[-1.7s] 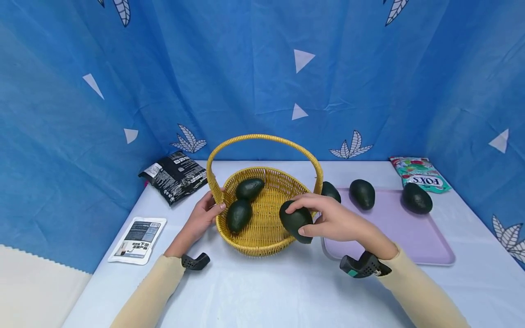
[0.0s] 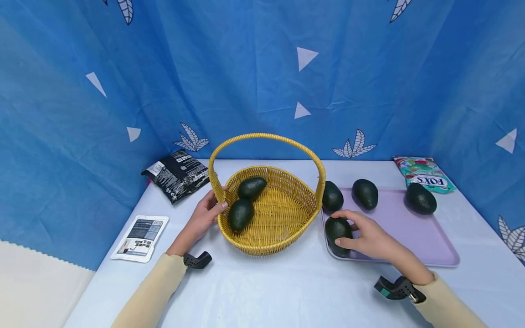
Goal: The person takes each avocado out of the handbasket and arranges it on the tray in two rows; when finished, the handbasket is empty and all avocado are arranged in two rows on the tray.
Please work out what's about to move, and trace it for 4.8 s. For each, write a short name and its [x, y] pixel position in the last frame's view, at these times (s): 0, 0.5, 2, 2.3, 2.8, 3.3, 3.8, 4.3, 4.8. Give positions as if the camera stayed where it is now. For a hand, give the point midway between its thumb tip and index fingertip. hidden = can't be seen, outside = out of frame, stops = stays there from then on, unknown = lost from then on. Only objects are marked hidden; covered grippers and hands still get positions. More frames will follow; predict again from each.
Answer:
dark green avocado: [240, 215] [240, 215] [240, 215] [240, 215] [240, 215] [240, 215] [241, 218] [243, 229] [245, 232]
right hand: [335, 231] [335, 227] [311, 210] [287, 207] [259, 208] [240, 213] [236, 219] [237, 231] [237, 236]

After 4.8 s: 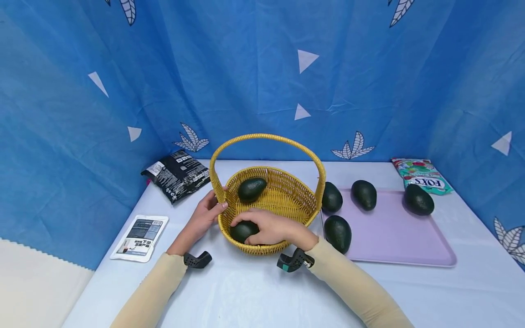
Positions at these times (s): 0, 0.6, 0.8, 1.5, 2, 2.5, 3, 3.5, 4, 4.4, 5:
dark green avocado: [245, 232] [247, 231] [253, 225] [286, 217] [320, 223] [365, 223] [377, 228] [378, 236] [383, 242] stops
right hand: [238, 236] [238, 236] [243, 229] [280, 215] [315, 223] [362, 219] [373, 223] [371, 232] [378, 236] [375, 234] [373, 232]

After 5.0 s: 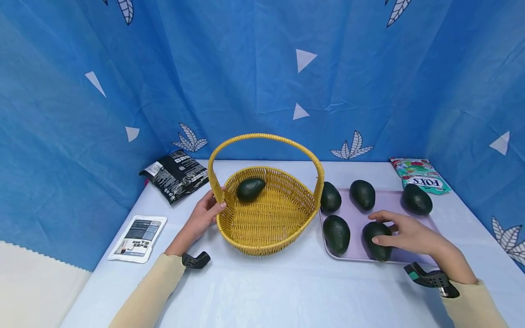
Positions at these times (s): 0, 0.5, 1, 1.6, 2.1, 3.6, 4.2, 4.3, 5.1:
dark green avocado: [251, 189] [251, 189] [251, 189] [251, 189] [251, 189] [250, 190] [245, 192] [244, 194] [244, 200]
right hand: [371, 232] [371, 234] [376, 232] [377, 228] [379, 216] [249, 191] [238, 190] [235, 192] [232, 200]

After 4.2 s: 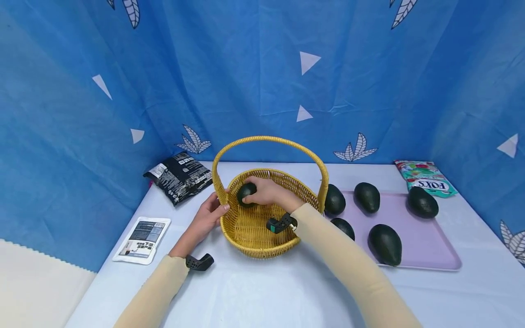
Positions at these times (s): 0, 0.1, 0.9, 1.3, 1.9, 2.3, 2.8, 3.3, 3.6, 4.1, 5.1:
dark green avocado: [249, 194] [247, 195] [248, 202] [246, 201] [264, 208] [289, 215] [329, 221] [380, 218] [408, 221] [435, 237] hidden
right hand: [242, 192] [239, 194] [236, 202] [235, 203] [253, 212] [282, 222] [323, 229] [377, 221] [403, 221] [428, 233] unknown

